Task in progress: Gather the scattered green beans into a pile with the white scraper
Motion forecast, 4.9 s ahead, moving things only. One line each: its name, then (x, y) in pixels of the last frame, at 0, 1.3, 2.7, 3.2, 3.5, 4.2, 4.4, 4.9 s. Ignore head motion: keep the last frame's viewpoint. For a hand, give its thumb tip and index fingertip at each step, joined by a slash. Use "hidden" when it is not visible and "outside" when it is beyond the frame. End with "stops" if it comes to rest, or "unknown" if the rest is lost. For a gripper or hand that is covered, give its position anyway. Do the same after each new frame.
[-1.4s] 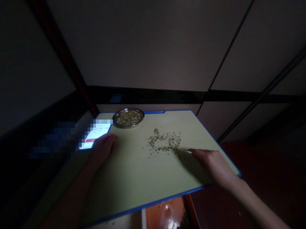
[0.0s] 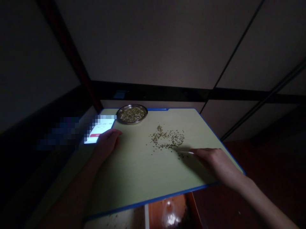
white scraper: (188, 153) (185, 147) (182, 163) (180, 177) (180, 178) (174, 178) (178, 182) (198, 140)
right hand: (199, 158)/(188, 155) (193, 149)/(188, 148) (179, 152)/(179, 155) (171, 166)/(169, 167) (172, 168)/(170, 169) (167, 168)/(166, 169) (169, 173)/(168, 175) (197, 128)/(198, 129)

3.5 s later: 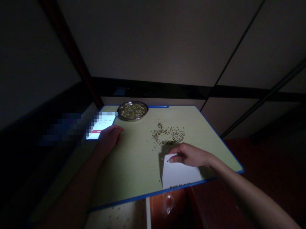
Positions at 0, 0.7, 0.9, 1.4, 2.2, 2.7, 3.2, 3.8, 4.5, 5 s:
white scraper: (180, 173) (174, 173) (178, 176) (198, 137) (183, 120) (169, 115) (175, 117) (182, 119) (194, 127) (180, 125)
right hand: (172, 163)/(170, 164) (167, 163)/(166, 165) (169, 168)/(169, 170) (198, 125)/(198, 126) (185, 109)/(188, 110) (173, 107)/(174, 106) unknown

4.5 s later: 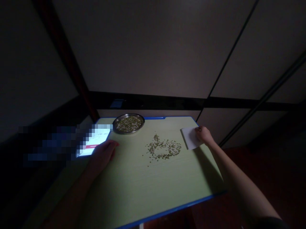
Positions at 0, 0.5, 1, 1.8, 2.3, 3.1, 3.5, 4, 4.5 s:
white scraper: (191, 138) (177, 137) (161, 142) (178, 131) (168, 139) (159, 144) (177, 130) (168, 135) (163, 137)
right hand: (196, 130)/(197, 131) (179, 126)/(180, 127) (162, 129)/(166, 131) (177, 121)/(180, 120) (167, 128)/(166, 127) (160, 131)/(161, 132) (177, 120)/(179, 120) (165, 125)/(167, 124) (162, 128)/(164, 127)

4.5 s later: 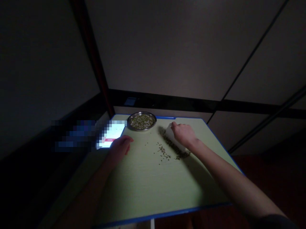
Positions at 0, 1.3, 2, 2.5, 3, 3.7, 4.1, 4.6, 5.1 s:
white scraper: (174, 137) (203, 144) (193, 162) (185, 157) (184, 158) (173, 159) (170, 155) (161, 150) (161, 146)
loose green beans: (173, 149) (173, 149) (173, 148) (172, 148) (171, 148) (169, 146) (167, 144) (164, 138) (177, 159)
right hand: (174, 128)/(175, 127) (210, 145)/(206, 144) (204, 165)/(197, 163) (195, 161)/(190, 160) (194, 160)/(188, 158) (183, 161)/(178, 160) (179, 156)/(176, 157) (168, 149)/(166, 149) (163, 134)/(163, 135)

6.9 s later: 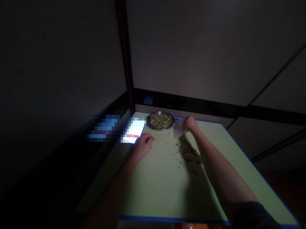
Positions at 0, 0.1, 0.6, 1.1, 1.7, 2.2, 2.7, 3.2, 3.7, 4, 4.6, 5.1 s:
white scraper: (180, 128) (180, 130) (180, 133) (176, 136) (176, 137) (175, 138) (173, 142) (169, 135) (160, 133) (155, 134) (156, 160) (168, 176)
loose green beans: (188, 151) (188, 151) (189, 154) (190, 155) (190, 155) (189, 155) (188, 156) (186, 158) (184, 159) (184, 159) (184, 159) (188, 148)
left hand: (153, 139)/(154, 141) (153, 139)/(154, 141) (153, 139)/(153, 141) (152, 139)/(154, 141) (153, 138)/(154, 141) (153, 139)/(154, 141) (153, 139)/(154, 141) (150, 136)/(152, 137) (150, 136)/(151, 137) (147, 134)/(149, 135) (138, 132)/(140, 133) (146, 136)/(146, 138)
right hand: (184, 122)/(185, 122) (183, 123)/(184, 122) (182, 125)/(181, 123) (179, 127)/(178, 125) (179, 128)/(179, 127) (178, 128)/(179, 128) (177, 131)/(177, 131) (173, 134)/(172, 132) (166, 134)/(165, 133) (163, 136)/(158, 135) (163, 157)/(160, 161) (174, 174)/(171, 181)

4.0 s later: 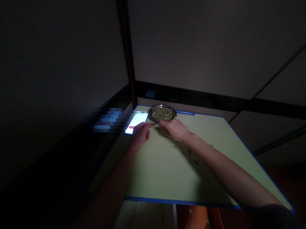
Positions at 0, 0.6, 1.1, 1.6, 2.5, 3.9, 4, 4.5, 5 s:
white scraper: (157, 126) (159, 150) (170, 165) (196, 147) (199, 155) stops
loose green beans: (185, 149) (185, 149) (189, 139) (191, 139) stops
left hand: (149, 126)/(151, 127) (141, 124)/(142, 125) (148, 128)/(149, 130) stops
right hand: (165, 128)/(160, 128) (165, 147)/(162, 152) (176, 163)/(173, 169) (201, 146)/(195, 148) (203, 150)/(198, 152) (203, 151)/(197, 154) stops

